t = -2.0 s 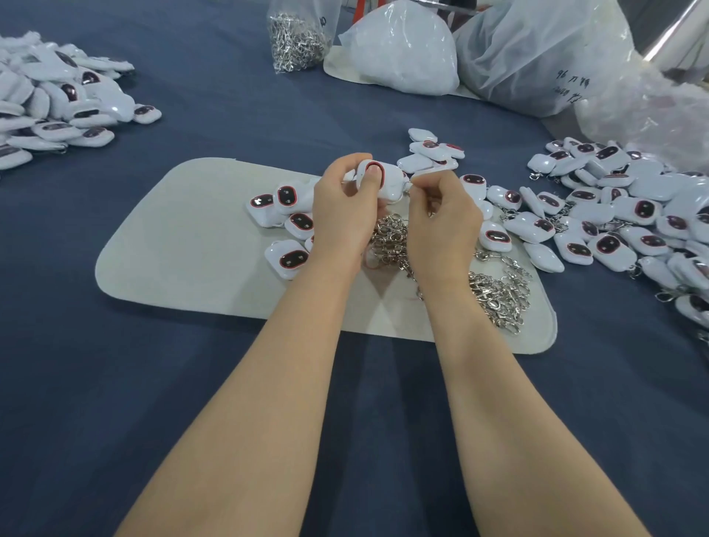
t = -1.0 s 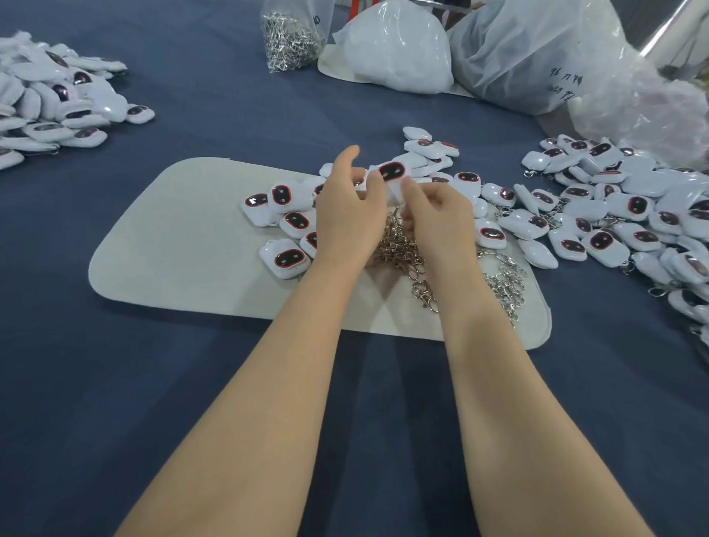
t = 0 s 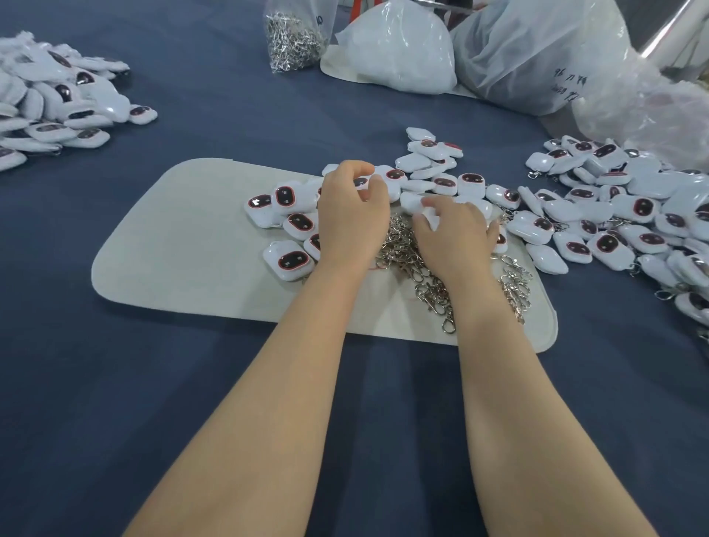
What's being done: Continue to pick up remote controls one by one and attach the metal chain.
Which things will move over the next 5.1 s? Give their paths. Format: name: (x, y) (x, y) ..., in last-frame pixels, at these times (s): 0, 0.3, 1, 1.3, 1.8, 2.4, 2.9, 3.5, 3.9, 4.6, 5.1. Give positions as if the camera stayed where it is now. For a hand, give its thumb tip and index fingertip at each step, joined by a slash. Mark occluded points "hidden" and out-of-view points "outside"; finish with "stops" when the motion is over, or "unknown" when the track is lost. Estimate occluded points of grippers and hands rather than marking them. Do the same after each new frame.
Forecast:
white remote fob with red-rimmed black buttons: (432, 217) (428, 225) (361, 171) (356, 174) (370, 185) (379, 197) (380, 199) (376, 198) (374, 198) (376, 192) (380, 199)
small metal chain clasp: hidden hidden hidden (397, 220) (409, 202) (425, 190) (415, 181) (414, 183) (408, 192) (398, 186) (401, 189)
left hand: (371, 176)/(374, 165) (371, 175)/(373, 164) (361, 164)/(347, 164) (361, 169)/(344, 167) (380, 181)/(363, 176) (415, 185)/(405, 189) (412, 190)/(412, 196) (414, 181)/(410, 189) (401, 193)/(407, 192) (387, 184)/(398, 175) (393, 184)/(396, 189)
right hand: (422, 212)/(428, 194) (405, 220)/(433, 212) (373, 228)/(388, 218) (394, 217)/(397, 215) (419, 192)/(411, 189) (438, 178)/(434, 179) (421, 175)/(419, 177) (420, 180)/(418, 178) (419, 180)/(417, 176) (400, 194)/(395, 186) (412, 190)/(402, 182)

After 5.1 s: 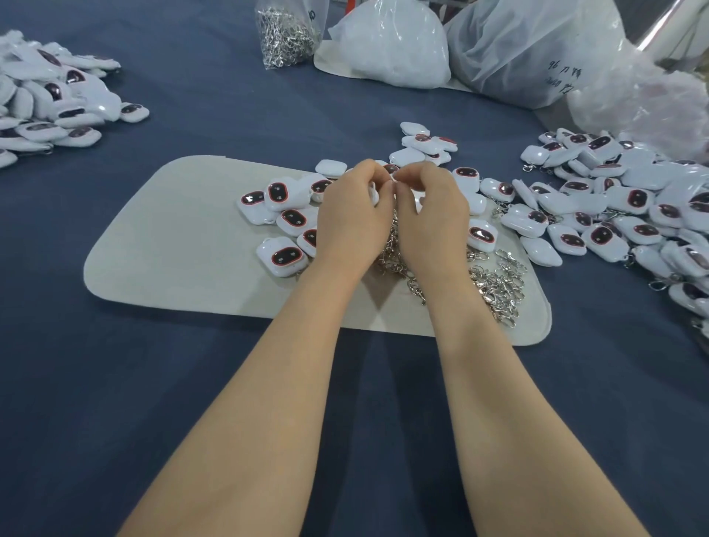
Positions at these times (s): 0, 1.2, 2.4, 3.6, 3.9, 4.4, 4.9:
white remote fob with red-rimmed black buttons: (373, 194) (369, 190) (373, 193) (388, 198) (382, 195) stops
small metal chain clasp: (394, 183) (395, 182) (400, 187) (418, 189) (409, 190) (406, 188) (400, 190)
left hand: (386, 178)/(390, 183) (386, 176)/(392, 182) (392, 184)/(395, 182) (394, 192)/(395, 185) (387, 187)/(388, 183) stops
right hand: (405, 183)/(395, 176) (398, 186)/(399, 177) (408, 190)/(407, 182) (429, 191)/(424, 184) (421, 191)/(413, 185) (418, 192)/(409, 186) (419, 198)/(406, 192)

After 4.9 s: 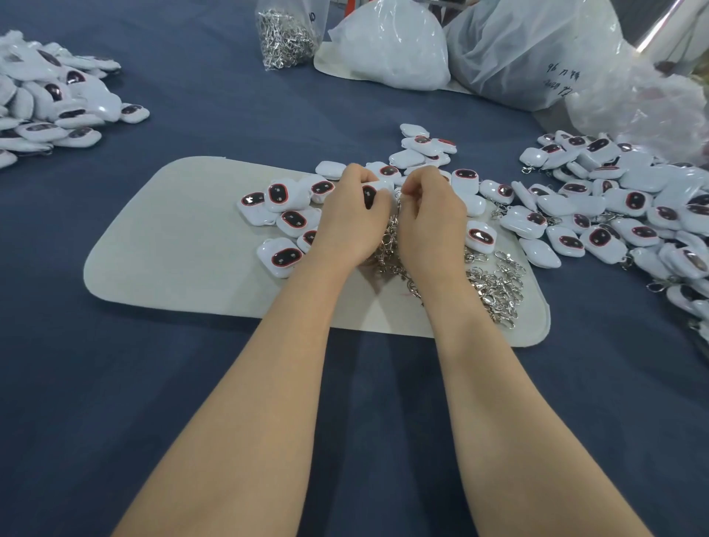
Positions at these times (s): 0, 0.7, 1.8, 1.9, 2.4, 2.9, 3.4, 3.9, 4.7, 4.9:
white remote fob with red-rimmed black buttons: (377, 195) (375, 192) (372, 184) (369, 180) (372, 176) (373, 180) (385, 170) (378, 174) (379, 181) (376, 175)
small metal chain clasp: (399, 192) (398, 182) (400, 185) (398, 185) (400, 181) (398, 176) (401, 189) (404, 172) (406, 180) (403, 185)
left hand: (383, 187)/(381, 182) (375, 188)/(367, 186) (369, 176)/(367, 171) (366, 170)/(362, 159) (364, 166)/(363, 161) (364, 171)/(374, 179) (389, 165)/(395, 135) (368, 165)/(377, 169) (373, 175)/(381, 173) (373, 166)/(373, 145)
right hand: (418, 199)/(405, 193) (403, 180)/(404, 172) (410, 186)/(402, 175) (407, 186)/(399, 178) (394, 190)/(394, 172) (404, 181)/(397, 174) (411, 189)/(395, 192) (403, 178)/(400, 168) (415, 186)/(407, 175) (413, 190)/(404, 184)

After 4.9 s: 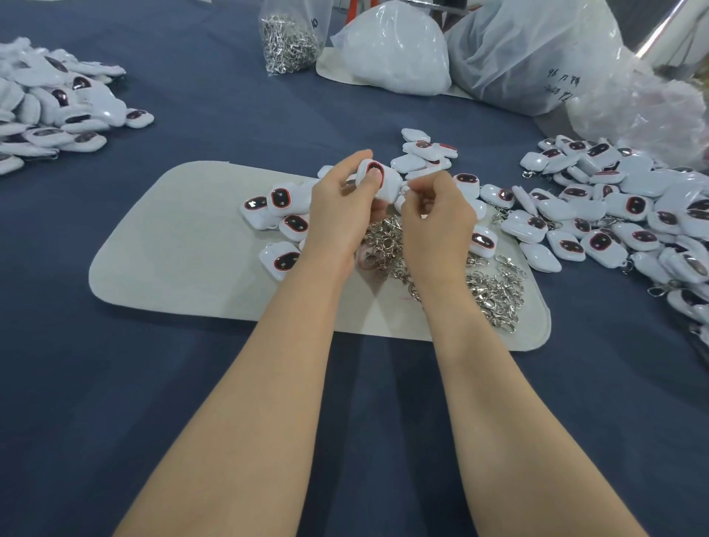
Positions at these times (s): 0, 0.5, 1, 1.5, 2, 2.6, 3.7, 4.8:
white remote fob with red-rimmed black buttons: (378, 180) (371, 179) (514, 161) hidden hidden hidden hidden hidden
white remote fob with red-rimmed black buttons: (475, 208) (475, 208) (475, 208) (444, 208) (450, 192) (358, 171) (368, 192) (371, 197)
small metal chain clasp: (404, 190) (442, 177) (481, 163) hidden hidden hidden hidden hidden
small metal chain clasp: hidden hidden hidden hidden hidden (398, 226) (404, 192) (398, 187)
left hand: (375, 172)/(374, 150) (368, 162)/(350, 153) (341, 155)/(344, 147) (342, 169)/(347, 156) (355, 175)/(363, 170) (361, 168)/(357, 174) (373, 179)/(389, 180) (391, 178)/(396, 194)
right hand: (414, 195)/(405, 189) (399, 182)/(398, 166) (485, 179)/(482, 177) (437, 216)/(446, 194) (448, 186)/(454, 177) (382, 208)/(388, 205) (416, 185)/(403, 179) (407, 186)/(397, 180)

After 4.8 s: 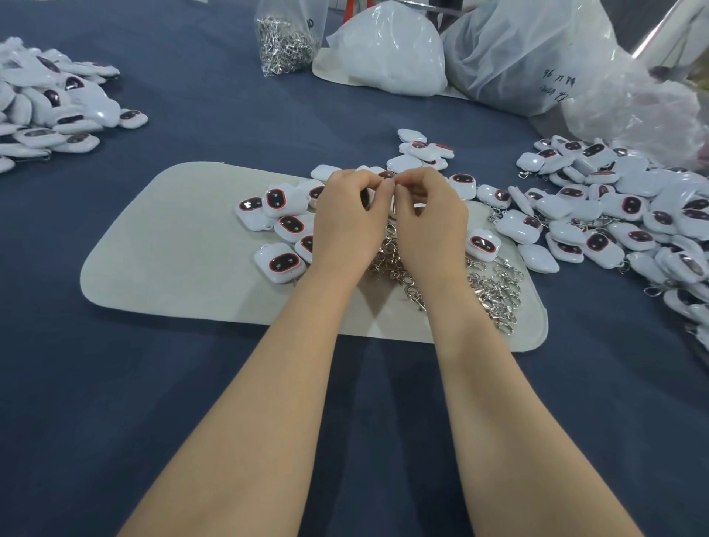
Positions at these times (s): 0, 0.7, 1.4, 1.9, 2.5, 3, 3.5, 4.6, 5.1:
left hand: (388, 179)/(393, 194) (383, 181)/(389, 190) (381, 187)/(388, 194) (383, 194)/(392, 195) (380, 187)/(388, 191) (382, 187)/(389, 189) (383, 187)/(389, 188) (379, 186)/(386, 193) (373, 189)/(383, 195)

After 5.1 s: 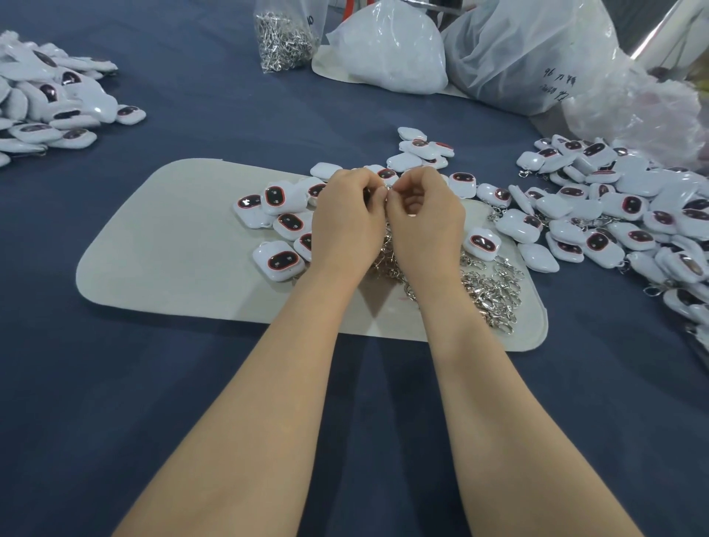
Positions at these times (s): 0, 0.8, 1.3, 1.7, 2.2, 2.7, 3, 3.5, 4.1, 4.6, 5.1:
right hand: (395, 194)/(391, 187) (396, 191)/(393, 180) (394, 190)/(390, 183) (396, 186)/(396, 173) (398, 189)/(398, 181) (396, 193)/(394, 183) (397, 194)/(396, 186) (399, 202)/(396, 195) (395, 195)/(396, 186) stops

